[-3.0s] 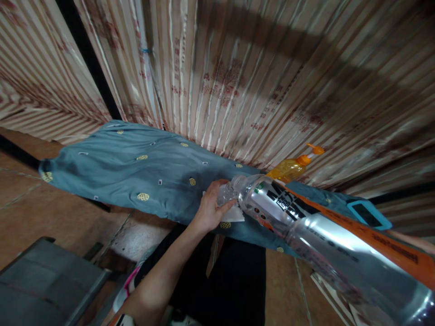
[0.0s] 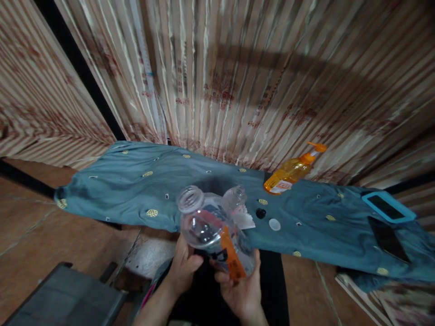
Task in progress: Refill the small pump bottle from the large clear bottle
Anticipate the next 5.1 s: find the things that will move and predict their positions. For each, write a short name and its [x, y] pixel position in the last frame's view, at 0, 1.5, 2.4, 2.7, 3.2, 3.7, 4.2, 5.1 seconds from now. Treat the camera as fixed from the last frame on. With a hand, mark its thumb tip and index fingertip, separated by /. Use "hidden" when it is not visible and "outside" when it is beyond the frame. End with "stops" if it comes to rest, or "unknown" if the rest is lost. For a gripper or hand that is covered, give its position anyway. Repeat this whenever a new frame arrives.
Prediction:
large clear bottle with silver and orange label: [219, 237] [189, 184] [193, 184] [193, 186] [195, 185] [192, 184] [186, 178] [185, 181]
white bottle cap: [275, 225] [281, 222] [194, 160] [187, 164] [190, 165] [186, 164] [186, 157] [186, 157]
black bottle cap: [260, 214] [260, 214] [260, 214] [260, 214] [260, 214] [260, 214] [260, 214] [264, 189]
left hand: [200, 254]/[206, 214] [200, 194]/[185, 182] [201, 195]/[186, 179] [201, 196]/[184, 179] [201, 197]/[186, 179] [201, 196]/[185, 178] [197, 191]/[179, 172] [211, 217]/[193, 192]
right hand: [254, 252]/[224, 251] [275, 219]/[279, 220] [198, 171]/[191, 152] [193, 171]/[191, 167] [193, 175]/[189, 163] [182, 169]/[194, 163] [261, 197]/[264, 191] [259, 193]/[259, 187]

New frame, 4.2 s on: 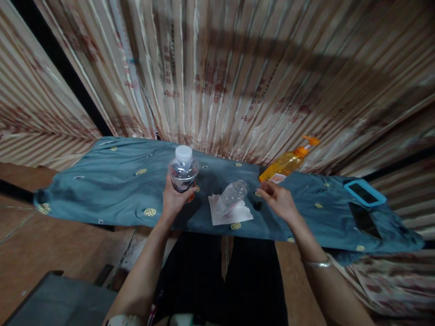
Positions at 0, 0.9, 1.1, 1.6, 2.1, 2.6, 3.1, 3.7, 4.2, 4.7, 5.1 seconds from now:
black bottle cap: [258, 206] [264, 182] [246, 181] [239, 182] [240, 184] [239, 180] [239, 181] [239, 185] stops
left hand: [196, 187]/[175, 169] [212, 213]/[194, 188] [236, 212]/[218, 184] [236, 205]/[228, 188] stops
right hand: [259, 189]/[260, 184] [259, 187]/[258, 180] [245, 187]/[240, 177] [237, 187]/[244, 184] [242, 190]/[237, 186] [233, 186]/[243, 184] [233, 186]/[243, 181] [237, 192]/[234, 185] [234, 185]/[244, 183] [238, 193]/[234, 184] [239, 192]/[235, 185]

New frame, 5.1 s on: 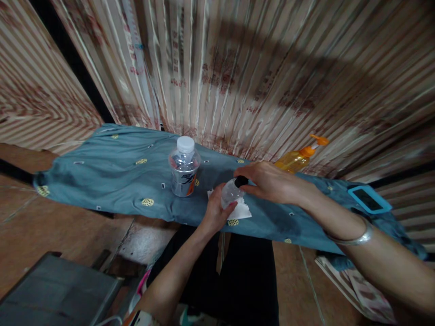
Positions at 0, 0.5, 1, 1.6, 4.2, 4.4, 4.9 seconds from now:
small clear bottle with pink label: [230, 193] [229, 193] [230, 193] [223, 191] [244, 188] [245, 190] [243, 197]
black bottle cap: [241, 181] [239, 180] [242, 178] [230, 176] [250, 182] [251, 185] [250, 186]
white paper tissue: [238, 209] [238, 209] [238, 209] [231, 206] [247, 175] [246, 178] [255, 197]
left hand: [236, 202]/[229, 185] [237, 201]/[229, 184] [235, 201]/[229, 184] [229, 199]/[222, 182] [238, 184]/[238, 175] [234, 187]/[234, 177] [240, 207]/[226, 187]
right hand: [239, 188]/[235, 181] [236, 185]/[241, 183] [235, 182]/[239, 179] [234, 208]/[239, 195] [244, 189]/[259, 174] [244, 187]/[256, 175] [270, 200]/[257, 183]

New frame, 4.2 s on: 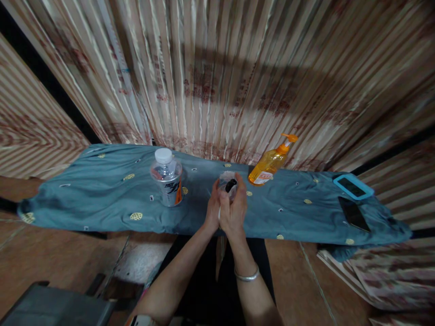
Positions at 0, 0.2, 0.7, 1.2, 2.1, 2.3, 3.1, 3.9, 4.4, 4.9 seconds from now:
small clear bottle with pink label: [226, 191] [228, 193] [227, 200] [227, 198] [232, 202] [231, 201] [232, 203] [230, 196] [227, 197] [228, 201]
black bottle cap: [231, 185] [233, 187] [233, 188] [234, 189] [238, 189] [239, 187] [237, 192] [234, 184] [230, 184] [232, 187]
white paper tissue: [226, 178] [227, 182] [239, 198] [234, 197] [238, 206] [237, 210] [233, 224] [231, 181] [235, 201] [235, 207]
left hand: [222, 188]/[223, 180] [218, 192]/[219, 182] [225, 210]/[212, 192] [234, 211]/[219, 188] [234, 223]/[217, 196] [230, 210]/[216, 191] [221, 191]/[213, 179] [237, 202]/[222, 183] [217, 186]/[210, 172] [217, 184]/[217, 173]
right hand: [223, 192]/[237, 176] [224, 190]/[236, 178] [250, 199]/[239, 185] [245, 210]/[244, 187] [250, 194]/[234, 194] unknown

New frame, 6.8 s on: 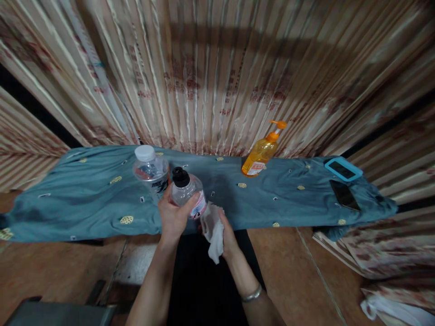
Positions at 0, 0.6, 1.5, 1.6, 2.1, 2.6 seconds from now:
small clear bottle with pink label: [189, 195] [190, 195] [263, 180] [264, 178] [263, 172] [261, 172]
black bottle cap: [180, 177] [187, 179] [279, 165] [280, 163] [277, 155] [275, 156]
left hand: [198, 191]/[188, 184] [199, 193]/[186, 182] [232, 209]/[218, 185] [223, 209]/[211, 188] [199, 206]/[186, 189] [190, 211]/[180, 198]

